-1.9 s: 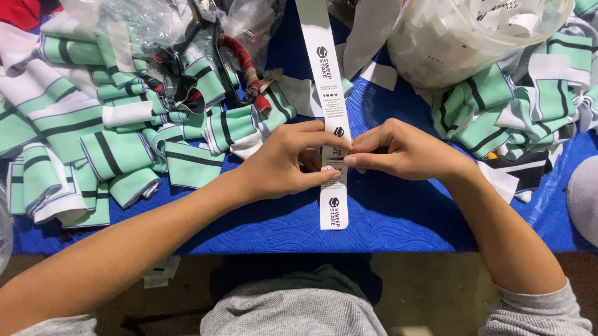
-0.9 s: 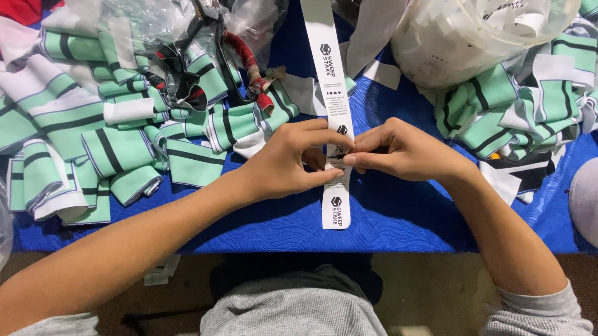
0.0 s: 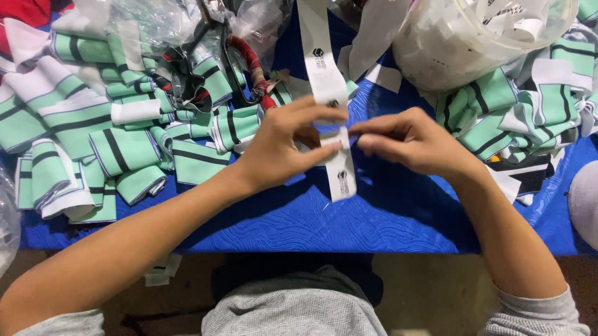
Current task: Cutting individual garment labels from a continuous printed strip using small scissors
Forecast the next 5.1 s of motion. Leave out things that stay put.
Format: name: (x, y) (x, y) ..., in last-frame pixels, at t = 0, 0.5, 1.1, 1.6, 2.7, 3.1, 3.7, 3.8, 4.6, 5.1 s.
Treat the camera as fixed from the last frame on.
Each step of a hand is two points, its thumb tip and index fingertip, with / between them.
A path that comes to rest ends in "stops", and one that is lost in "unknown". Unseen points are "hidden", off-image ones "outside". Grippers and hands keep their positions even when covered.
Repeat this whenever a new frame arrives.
long white printed label strip: (325, 79) (313, 60) (321, 53) (321, 53) (326, 69) (342, 73) (327, 91) (328, 93) (324, 96) (333, 96)
small red and black thread snips: (357, 138) (389, 111) stops
short cut white label: hidden (338, 140) outside outside hidden hidden hidden hidden hidden hidden
left hand: (340, 145)/(349, 114) (335, 125)/(338, 107) (340, 134)/(334, 87) (339, 143)/(340, 122) (346, 156)/(345, 135) (342, 119)/(335, 140) (331, 120)/(325, 138) (337, 128)/(326, 145) (328, 109)/(332, 111) (338, 125)/(338, 125)
right hand: (364, 147)/(346, 134) (349, 153)/(359, 143) (514, 17)/outside (465, 9)/(455, 41) (350, 106)/(338, 131) (357, 112)/(349, 138) (338, 178)/(361, 197) (350, 149)/(362, 180) (334, 177)/(352, 196) (357, 149)/(345, 170)

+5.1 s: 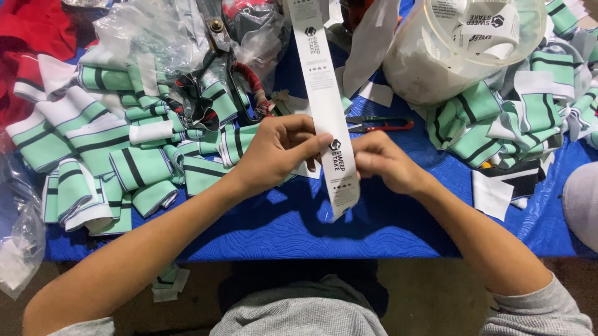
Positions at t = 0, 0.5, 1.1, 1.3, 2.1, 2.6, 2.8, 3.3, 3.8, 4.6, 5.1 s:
long white printed label strip: (327, 112) (334, 120) (331, 130) (330, 129) (321, 135) (317, 130) (323, 131) (330, 132) (339, 135) stops
small red and black thread snips: (378, 124) (378, 124) (378, 124) (378, 124) (376, 120) (368, 127) (371, 139) (373, 154) (361, 162) (353, 165) (352, 165)
left hand: (333, 137)/(333, 138) (347, 181)/(349, 175) (338, 159)/(340, 134) (339, 163)/(340, 131) (331, 162)/(332, 129) (330, 152)/(333, 125) (333, 159)/(341, 125) (336, 167)/(343, 141) (336, 175)/(353, 145) stops
right hand: (351, 159)/(342, 180) (338, 133)/(339, 151) (331, 192)/(348, 202) (337, 177)/(341, 190) (370, 126)/(372, 111) (373, 121)/(361, 132) (378, 134)/(353, 140) (367, 157)/(347, 147) (365, 170)/(348, 161) (357, 167)/(338, 159) (355, 167)/(339, 164)

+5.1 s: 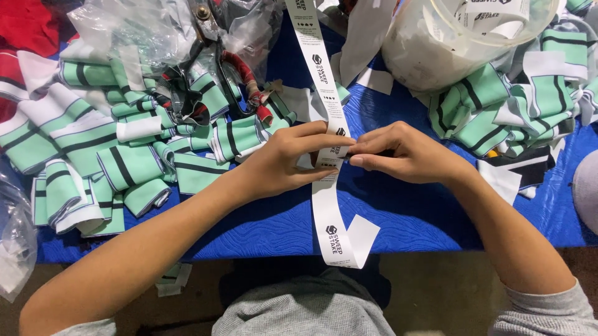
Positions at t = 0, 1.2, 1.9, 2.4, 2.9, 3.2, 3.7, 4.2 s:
small red and black thread snips: (349, 158) (346, 159) (343, 159) (341, 159) (340, 160) stops
right hand: (353, 160)/(336, 157) (350, 160)/(334, 159) (345, 158)/(333, 164) (342, 159)/(334, 168) (339, 158)/(351, 177) (341, 158)/(359, 177) (336, 158)/(362, 178) (335, 160)/(355, 179)

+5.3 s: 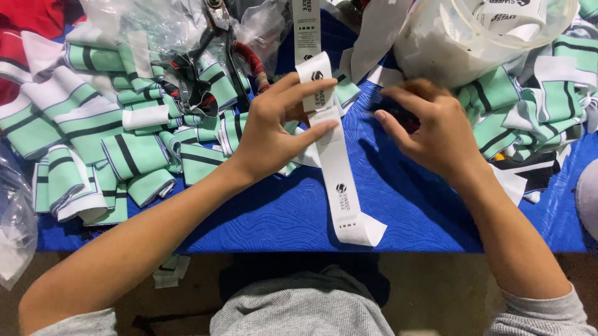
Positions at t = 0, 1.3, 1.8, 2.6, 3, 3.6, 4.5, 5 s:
long white printed label strip: (322, 107) (327, 65) (319, 58) (326, 47) (326, 47) (326, 47) (326, 47) (331, 47)
longer cut white label piece: hidden (335, 165) (334, 155) (354, 127) (361, 120) (341, 129) (367, 127) (524, 21)
left hand: (332, 125)/(335, 79) (343, 139)/(344, 141) (346, 144)/(338, 139) (344, 135)/(348, 145) (347, 131)/(349, 148) (327, 116)/(345, 127) (340, 143)/(345, 120) (346, 140)/(348, 123)
right hand: (376, 114)/(380, 90) (367, 131)/(366, 113) (350, 137)/(352, 118) (380, 106)/(376, 104) (388, 102)/(389, 91) (348, 141)/(344, 142) (363, 130)/(371, 125) (535, 17)/(523, 7)

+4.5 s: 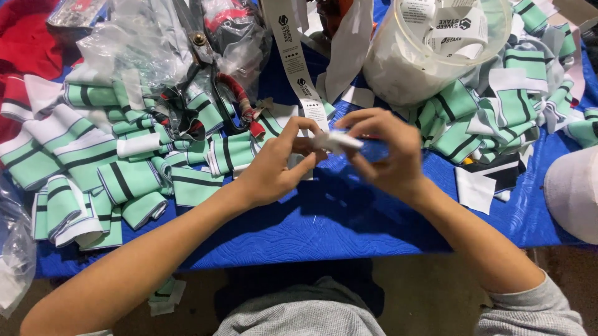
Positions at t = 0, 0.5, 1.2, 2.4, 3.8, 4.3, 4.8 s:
long white printed label strip: (296, 70) (301, 75) (301, 78) (302, 83) (303, 90) (308, 115) (299, 96)
longer cut white label piece: (338, 142) (462, 45) (451, 37) (453, 29) stops
left hand: (318, 157)/(321, 137) (323, 155)/(324, 139) (322, 162)/(323, 142) (320, 170)/(324, 145) (308, 131)/(310, 111) (325, 172)/(330, 153) (314, 148)/(317, 132)
right hand: (337, 144)/(343, 139) (474, 41)/(462, 33) (475, 17)/(462, 22) (457, 62)/(471, 22) (322, 137)/(324, 141) (328, 195)/(339, 194) (366, 141)/(370, 119)

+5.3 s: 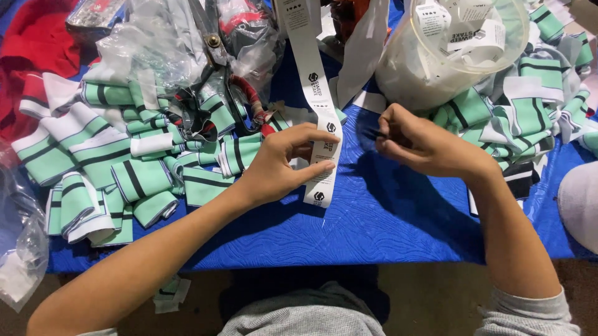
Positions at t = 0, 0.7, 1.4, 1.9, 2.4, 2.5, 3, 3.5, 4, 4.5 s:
long white printed label strip: (321, 105) (325, 112) (326, 118) stops
small red and black thread snips: (378, 135) (360, 169) (349, 168) (347, 167) (346, 166) (346, 166) (345, 166) stops
left hand: (332, 166)/(338, 139) (332, 178)/(342, 142) (334, 181)/(341, 144) stops
right hand: (381, 145)/(383, 137) (369, 169)/(347, 165) (356, 169)/(338, 170) (354, 169)/(334, 167) (351, 169)/(334, 175) (350, 169)/(339, 180) (347, 167)/(337, 179) (346, 168)/(349, 188) (343, 168)/(363, 190) (342, 169)/(362, 188)

